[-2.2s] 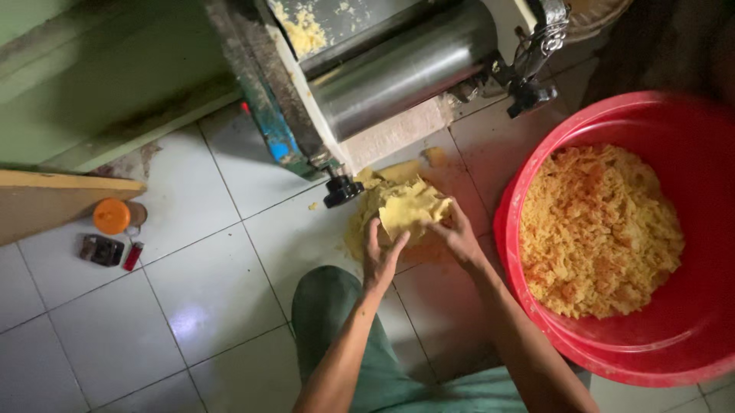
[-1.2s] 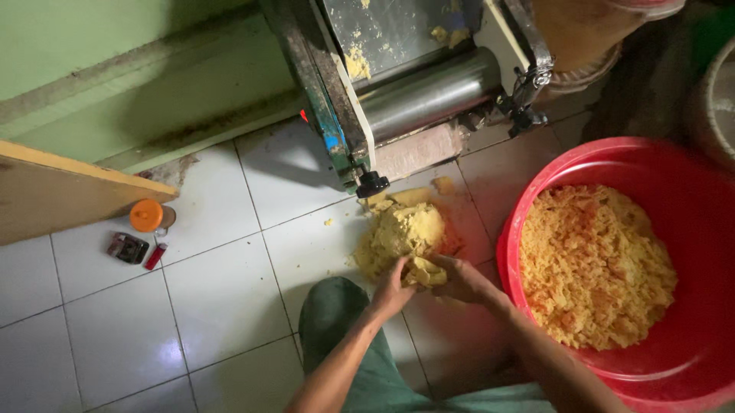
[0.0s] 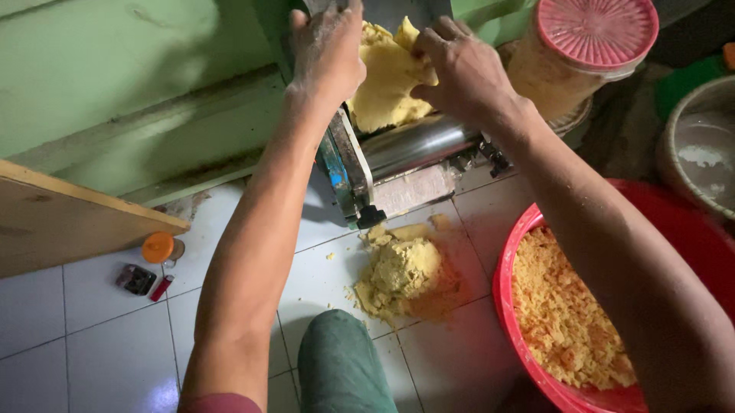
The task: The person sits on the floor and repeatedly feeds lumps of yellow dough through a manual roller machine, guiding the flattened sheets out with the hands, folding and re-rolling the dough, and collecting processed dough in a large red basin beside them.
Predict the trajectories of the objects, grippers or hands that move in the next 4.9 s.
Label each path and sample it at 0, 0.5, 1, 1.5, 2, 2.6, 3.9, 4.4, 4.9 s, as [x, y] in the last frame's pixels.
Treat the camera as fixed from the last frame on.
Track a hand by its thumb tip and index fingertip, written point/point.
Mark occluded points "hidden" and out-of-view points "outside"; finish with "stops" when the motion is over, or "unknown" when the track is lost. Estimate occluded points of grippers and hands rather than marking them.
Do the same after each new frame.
yellow dough sheet: [388, 80] [397, 94] [397, 97] [398, 103] [409, 194] [409, 194] [435, 203] [481, 224] [425, 172]
small yellow dough lump: hidden hidden hidden hidden hidden hidden [409, 280] [452, 343] [461, 299]
left hand: [351, 55]/outside [369, 91]/[383, 76] [365, 78]/[380, 46] [375, 85]/[381, 66] [399, 105]/[386, 71] [396, 238]/[371, 223] [425, 213]/[426, 209] [456, 182]/[458, 169] [394, 127]/[395, 120]
right hand: [416, 92]/[417, 51] [417, 115]/[402, 87] [421, 92]/[412, 62] [435, 92]/[404, 35] [462, 127]/[457, 92] [438, 298]/[443, 284] [417, 298]/[414, 274] [450, 345]/[441, 323] [467, 298]/[451, 274]

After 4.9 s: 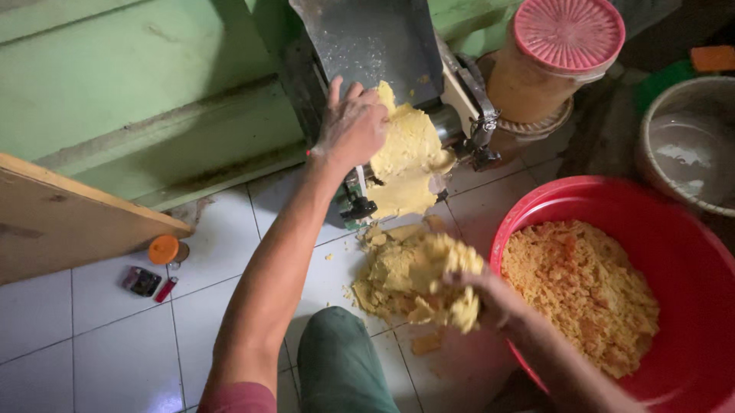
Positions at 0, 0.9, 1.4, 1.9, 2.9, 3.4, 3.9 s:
yellow dough sheet: [407, 157] [399, 147] [398, 145] [398, 153] [407, 148] [409, 138] [392, 185]
small yellow dough lump: [446, 281] [393, 91] [396, 93] [394, 97] [406, 101] [402, 97] hidden
left hand: [381, 121]/[382, 115] [373, 102]/[365, 67] [378, 119]/[368, 74] [371, 114]/[375, 78] [380, 110]/[377, 105] [370, 119]/[376, 116] [389, 224]/[387, 210]
right hand: [451, 279]/[437, 260] [409, 103]/[389, 67] [416, 97]/[400, 71] [398, 118]/[388, 81] [408, 101]/[403, 83] [403, 85]/[385, 82] [414, 98]/[395, 103]

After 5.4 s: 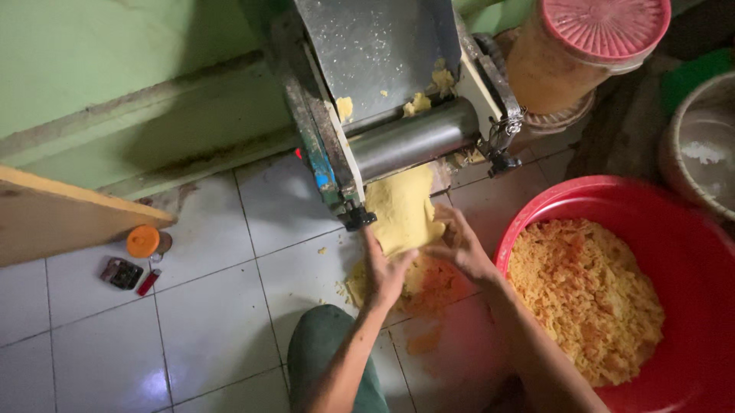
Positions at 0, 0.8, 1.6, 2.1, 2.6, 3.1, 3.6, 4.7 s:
yellow dough sheet: [403, 210] [435, 212] [432, 174] [430, 150] [424, 160] [382, 167] [411, 152] [420, 156]
large yellow dough lump: [395, 275] [395, 275] [395, 275] [394, 266] [425, 330] [462, 173] [342, 12] [366, 39]
left hand: [414, 250]/[378, 217] [386, 159]/[384, 141] unknown
right hand: [427, 251]/[435, 208] [444, 161]/[438, 139] [419, 254]/[420, 238] [398, 294]/[388, 251] [427, 334]/[422, 302] [487, 188]/[458, 112] [332, 23]/outside [417, 84]/[414, 66]

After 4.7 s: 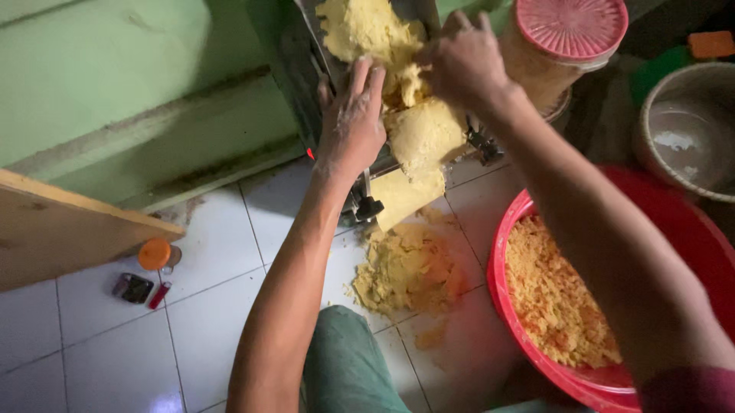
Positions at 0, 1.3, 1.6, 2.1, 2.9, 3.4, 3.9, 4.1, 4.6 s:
yellow dough sheet: [423, 143] [410, 194] [411, 187] [415, 205] [425, 159] [417, 157] stops
large yellow dough lump: [373, 40] [390, 44] [390, 44] [390, 44] [390, 44] [390, 44] [390, 44] [380, 41] [387, 50]
left hand: [374, 110]/[381, 69] [392, 217]/[372, 211] [405, 198]/[378, 195] [424, 233]/[394, 218] [388, 122]/[394, 105] [387, 105]/[386, 93] [375, 95]/[385, 69] [374, 95]/[382, 65] [378, 103]/[384, 81]
right hand: [416, 81]/[413, 65] [449, 205]/[451, 194] [429, 175]/[447, 165] [449, 222]/[447, 191] [451, 106]/[434, 93] [429, 95]/[432, 94] [417, 77]/[407, 68] [414, 73]/[409, 56] [423, 91]/[414, 80]

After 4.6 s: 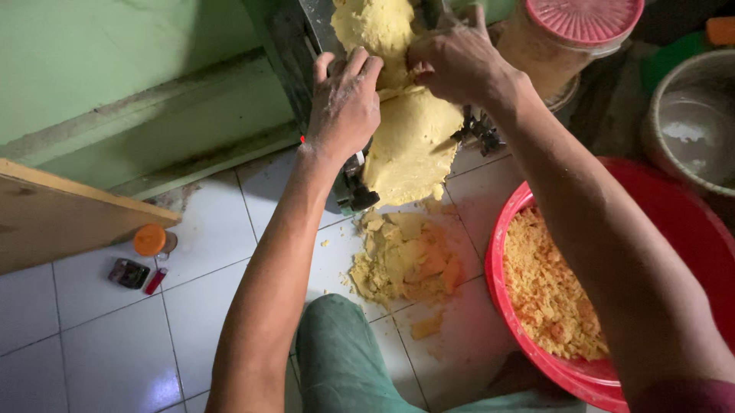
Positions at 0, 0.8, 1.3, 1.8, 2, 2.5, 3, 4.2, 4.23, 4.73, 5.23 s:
yellow dough sheet: [411, 146] [417, 148] [414, 153] [414, 146] [414, 145] [417, 144] [413, 140] [398, 183] stops
large yellow dough lump: [377, 34] [386, 35] [384, 35] [369, 44] [363, 39] [382, 46] [387, 50] [398, 69] [398, 69] [393, 61] [401, 60]
left hand: [370, 92]/[378, 67] [385, 96]/[379, 84] [372, 98]/[369, 68] [379, 103]/[372, 95] [379, 110]/[373, 79] [378, 102]/[375, 84] [372, 94]/[368, 41] [363, 98]/[369, 42] [364, 99]/[369, 42] [362, 90]/[375, 61] [370, 81]/[375, 46]
right hand: [419, 79]/[410, 66] [420, 77]/[411, 71] [415, 74]/[405, 66] [394, 64]/[387, 29] [391, 33]/[375, 8] [404, 86]/[405, 55] [411, 62]/[404, 32] [408, 84]/[388, 34] [408, 86]/[387, 35] [398, 40]/[373, 13] [427, 61]/[429, 29]

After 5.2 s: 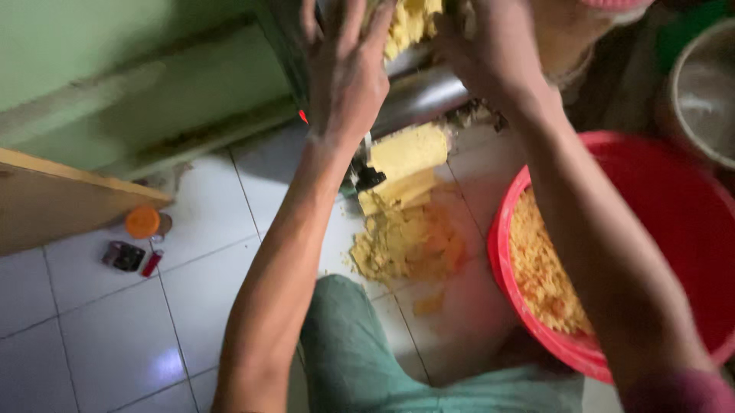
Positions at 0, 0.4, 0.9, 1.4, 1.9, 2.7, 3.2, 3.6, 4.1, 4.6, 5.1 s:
yellow dough sheet: [407, 163] [415, 175] [414, 192] [456, 222] [428, 124] [417, 105] [417, 105] [415, 111] [414, 112] [416, 97] [411, 102]
large yellow dough lump: [411, 23] [398, 11] [398, 11] [398, 11] [398, 11] [380, 19] [381, 35] [378, 45] [373, 48] [387, 36] [393, 29]
left hand: [379, 47]/[385, 5] [406, 208]/[375, 184] [396, 214]/[401, 204] [416, 237]/[418, 228] [391, 77]/[394, 68] [321, 76]/[320, 56] [383, 199]/[360, 183] [399, 204]/[394, 201] [411, 214]/[412, 196] [407, 194]/[401, 174] [400, 207]/[377, 193]
right hand: [443, 23]/outside [423, 181]/[434, 155] [430, 214]/[430, 195] [477, 244]/[466, 233] [467, 50]/[431, 42] [406, 37]/outside [405, 50]/[370, 10] [391, 66]/[378, 27] [394, 42]/[366, 14] [398, 12]/outside [406, 21]/outside

